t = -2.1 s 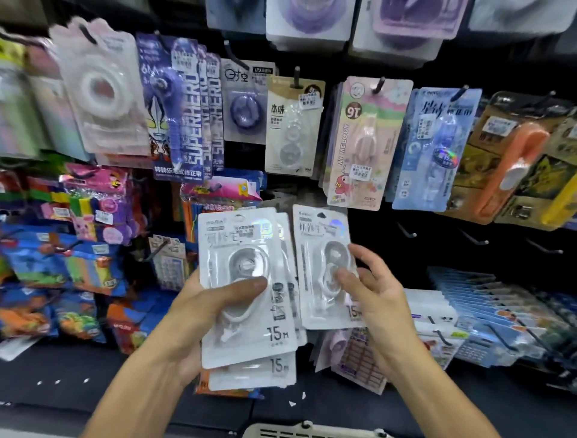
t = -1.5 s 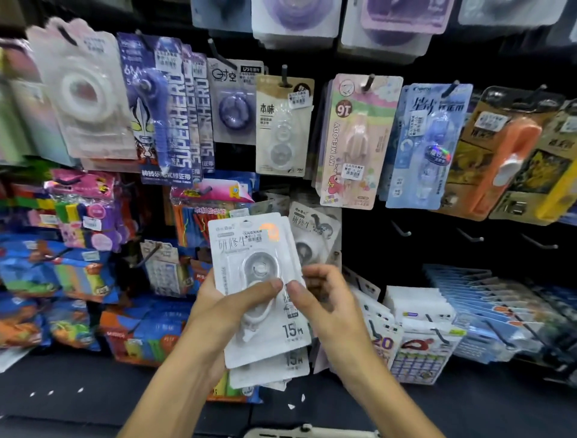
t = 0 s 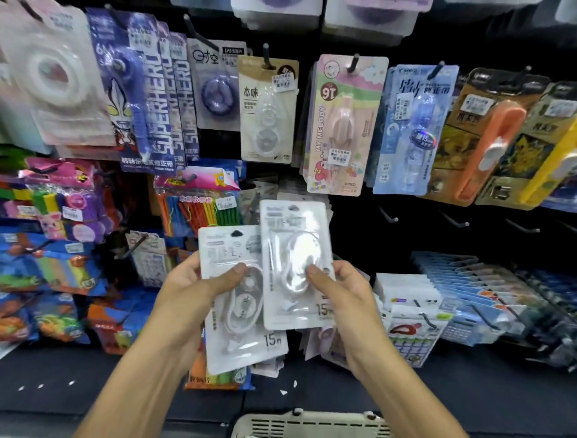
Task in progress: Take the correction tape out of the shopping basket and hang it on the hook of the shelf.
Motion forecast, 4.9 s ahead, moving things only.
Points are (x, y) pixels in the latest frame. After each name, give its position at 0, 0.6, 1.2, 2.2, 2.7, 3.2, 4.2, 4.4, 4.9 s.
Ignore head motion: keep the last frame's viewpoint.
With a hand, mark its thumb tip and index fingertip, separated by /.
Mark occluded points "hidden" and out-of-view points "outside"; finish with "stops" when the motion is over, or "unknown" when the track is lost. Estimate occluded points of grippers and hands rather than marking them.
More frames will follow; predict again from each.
bunch of white correction tape packs: (239, 300) (230, 275) (272, 279) (298, 254) (387, 269) (356, 227) stops
white correction tape pack: hidden (315, 266) (290, 246) stops
bunch of white correction tape packs: hidden hidden hidden hidden hidden hidden outside outside (290, 428)
left hand: (245, 270)/(239, 249) (222, 256)/(216, 235) (272, 255)/(262, 232) (257, 257)/(248, 234) (281, 278)/(279, 255) (307, 397)/(312, 373) (317, 421)/(317, 412) (323, 435)/(310, 415) outside/(288, 423)
right hand: (306, 270)/(309, 270) (321, 264)/(323, 258) (278, 281)/(297, 242) (297, 262)/(312, 222) (400, 268)/(415, 241) (398, 339)/(396, 324) outside/(324, 435) outside outside

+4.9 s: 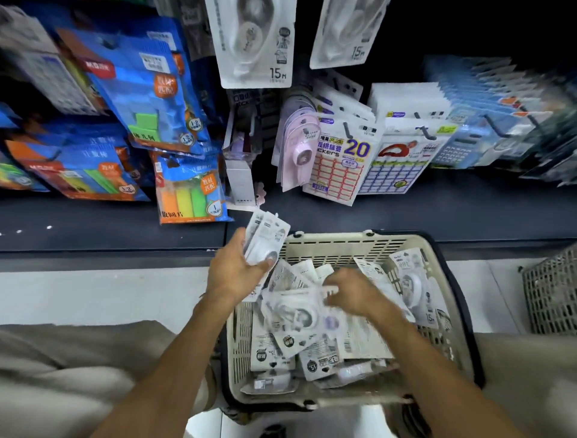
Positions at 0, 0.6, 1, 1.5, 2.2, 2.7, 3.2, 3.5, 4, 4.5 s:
bunch of white correction tape packs: (264, 246) (287, 298) (258, 289) (267, 289) (256, 275) (266, 212) (283, 64) (283, 65) (266, 83) (282, 60)
white correction tape pack: hidden hidden hidden hidden (297, 303) (380, 179) (418, 21) outside hidden hidden
white correction tape pack: hidden hidden hidden (322, 318) (262, 270) (275, 206) outside outside outside outside
white correction tape pack: hidden hidden hidden hidden hidden hidden hidden hidden (253, 31) outside
left hand: (276, 256)/(262, 242) (296, 255)/(310, 273) (276, 283)/(263, 259) (294, 300)/(286, 269) (272, 259)/(254, 238) (285, 185)/(253, 144) outside outside outside outside
right hand: (324, 301)/(323, 291) (286, 252)/(289, 248) (353, 303)/(336, 277) (325, 276)/(314, 273) (325, 316)/(289, 295) (406, 138)/(388, 147) outside/(444, 2) outside (431, 0)/outside (309, 27)/outside

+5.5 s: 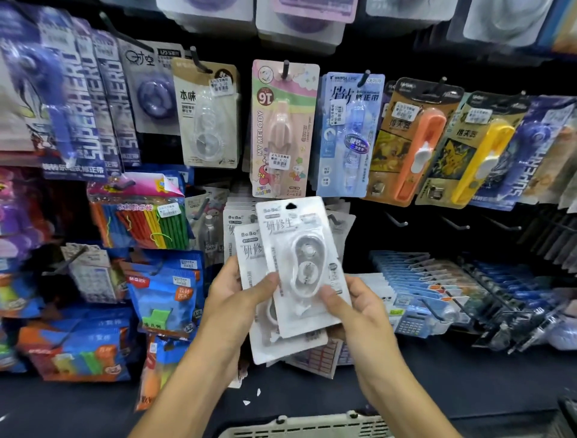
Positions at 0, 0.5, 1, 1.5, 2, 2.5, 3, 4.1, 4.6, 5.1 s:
bunch of white correction tape packs: (266, 303) (266, 282) (302, 277) (333, 252) (318, 233) stops
white correction tape pack: (303, 265) (356, 274) (343, 227) hidden hidden hidden hidden hidden hidden hidden
left hand: (279, 278)/(271, 253) (267, 271)/(258, 251) (285, 268)/(282, 253) (278, 273)/(266, 248) outside outside outside outside outside outside
right hand: (321, 289)/(319, 280) (382, 289)/(385, 273) (312, 291)/(319, 265) (344, 266)/(348, 243) outside outside outside outside outside outside

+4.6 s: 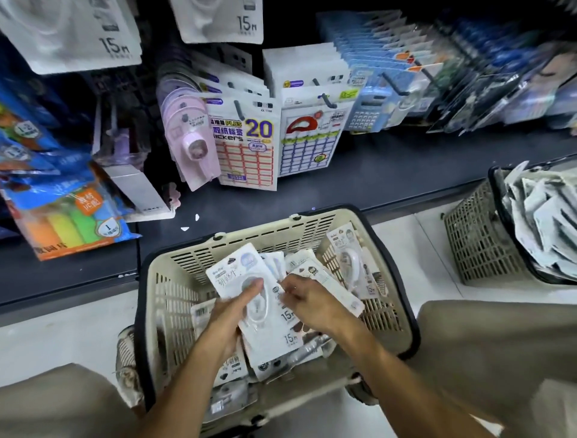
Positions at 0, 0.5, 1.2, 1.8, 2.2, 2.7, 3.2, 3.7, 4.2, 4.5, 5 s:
bunch of white correction tape packs: (257, 303) (243, 310) (255, 318) (246, 311) (247, 302) (207, 147) (192, 44) (131, 33) outside outside outside
white correction tape pack: hidden (288, 263) (241, 307) (228, 302) (218, 270) (135, 87) outside outside outside outside outside
white correction tape pack: hidden hidden hidden hidden hidden (276, 228) (292, 177) (238, 197) (153, 185) (158, 172) (175, 129)
yellow correction tape pack: hidden hidden hidden (355, 213) (283, 212) outside hidden hidden hidden hidden hidden
left hand: (261, 282)/(262, 284) (251, 279)/(243, 287) (245, 292)/(254, 298) (234, 282)/(251, 285) (249, 243)/(256, 220) (147, 57)/(215, 88) outside outside outside outside outside
right hand: (285, 286)/(287, 290) (306, 260)/(299, 264) (331, 276)/(328, 275) (358, 166)/(349, 179) (285, 140)/(299, 118) outside outside outside outside outside (199, 62)/(200, 82)

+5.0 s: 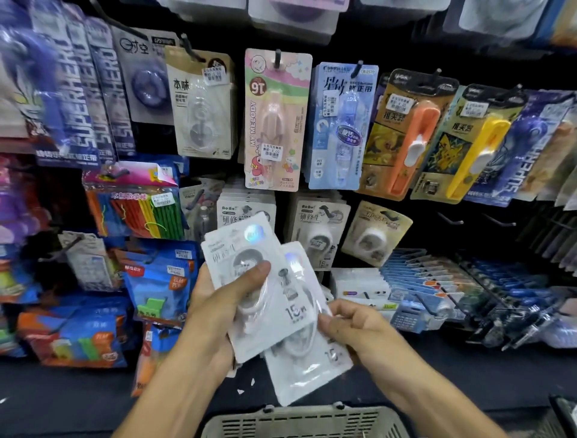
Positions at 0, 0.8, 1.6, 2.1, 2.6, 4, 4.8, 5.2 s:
bunch of white correction tape packs: (260, 287) (255, 275) (257, 273) (259, 274) (329, 266) hidden hidden (308, 255)
white correction tape pack: (305, 348) (323, 256) hidden hidden hidden hidden hidden hidden
white correction tape pack: hidden hidden (333, 267) (321, 237) hidden hidden hidden hidden
left hand: (269, 275)/(248, 245) (270, 272)/(244, 238) (253, 258)/(246, 243) (254, 258)/(249, 244) (279, 262)/(271, 235) outside outside outside
right hand: (320, 319)/(313, 320) (332, 281)/(351, 254) (339, 267)/(352, 239) (329, 247)/(335, 224) (332, 285)/(344, 258) outside outside outside

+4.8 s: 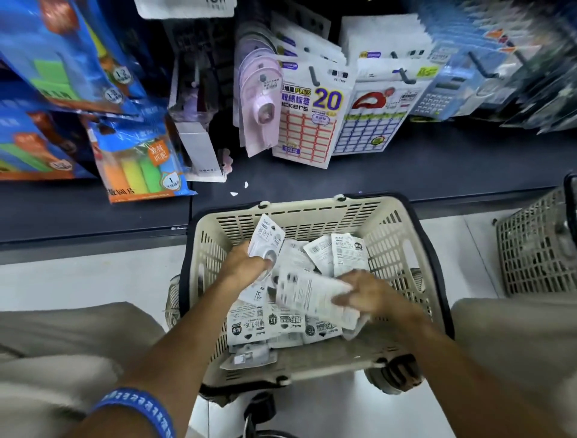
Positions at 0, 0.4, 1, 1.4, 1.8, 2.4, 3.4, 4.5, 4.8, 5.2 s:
bunch of white correction tape packs: (262, 257) (284, 252) (265, 278) (292, 272) (278, 289) (266, 263) (278, 235) (296, 90) hidden outside
yellow correction tape pack: hidden hidden hidden hidden (329, 258) (325, 270) (269, 287) (286, 204) outside outside
yellow correction tape pack: hidden hidden hidden hidden hidden hidden hidden (415, 109) outside outside
left hand: (270, 262)/(266, 246) (284, 238)/(292, 248) (284, 269)/(265, 257) (295, 255)/(286, 251) (290, 271)/(268, 257) (281, 272)/(259, 243) (288, 275)/(283, 261) (320, 183)/(285, 134) unknown
right hand: (338, 289)/(333, 279) (268, 304)/(261, 264) (358, 269)/(358, 277) (321, 296)/(307, 284) (332, 293)/(339, 259) (353, 250)/(341, 250) (306, 247)/(272, 259) (473, 95)/(470, 109) outside outside

